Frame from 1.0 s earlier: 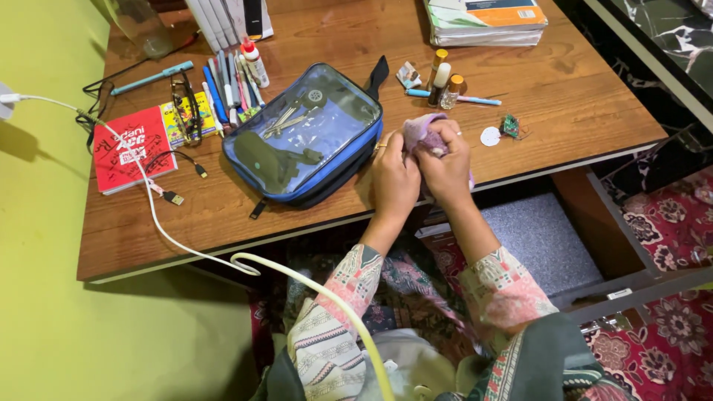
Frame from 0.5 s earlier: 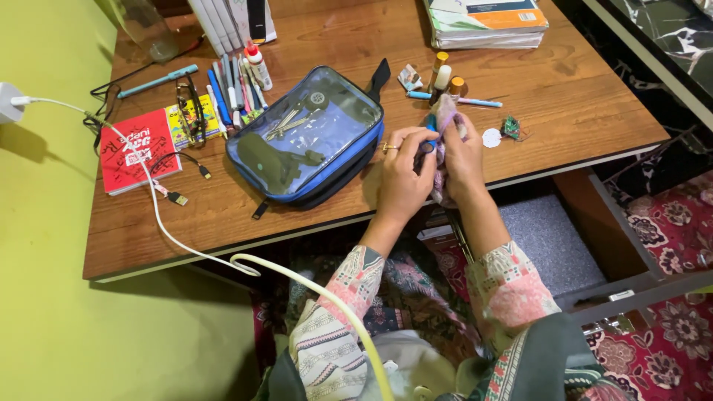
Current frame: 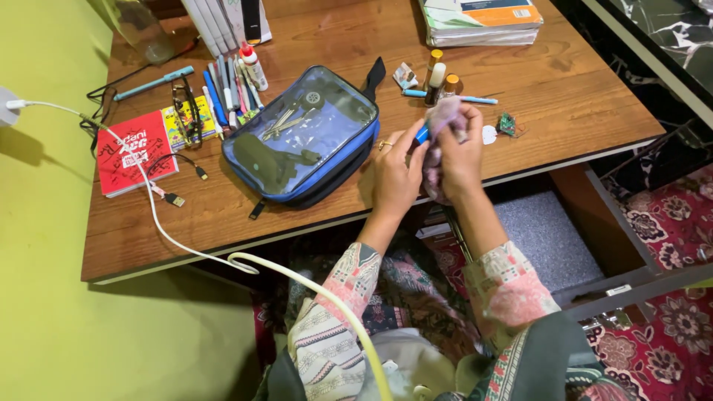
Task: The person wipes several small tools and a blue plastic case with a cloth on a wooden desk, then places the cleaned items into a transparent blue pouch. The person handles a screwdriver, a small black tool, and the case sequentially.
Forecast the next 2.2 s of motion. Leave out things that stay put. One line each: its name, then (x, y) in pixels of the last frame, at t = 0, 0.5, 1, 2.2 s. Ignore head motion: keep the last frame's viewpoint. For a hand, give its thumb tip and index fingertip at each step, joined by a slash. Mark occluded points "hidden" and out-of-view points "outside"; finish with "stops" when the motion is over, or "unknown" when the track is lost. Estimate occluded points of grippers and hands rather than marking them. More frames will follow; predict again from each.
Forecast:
light purple cloth: (441, 125) (451, 121) (430, 125) (425, 134)
small blue-handled tool: (423, 134) (434, 136) (406, 129) (424, 108)
left hand: (424, 144)/(420, 122) (427, 151)/(430, 128) (410, 133)/(410, 131) (410, 130)/(411, 155)
right hand: (437, 120)/(452, 108) (456, 113)/(461, 115) (427, 130)/(433, 124) (423, 132)/(420, 122)

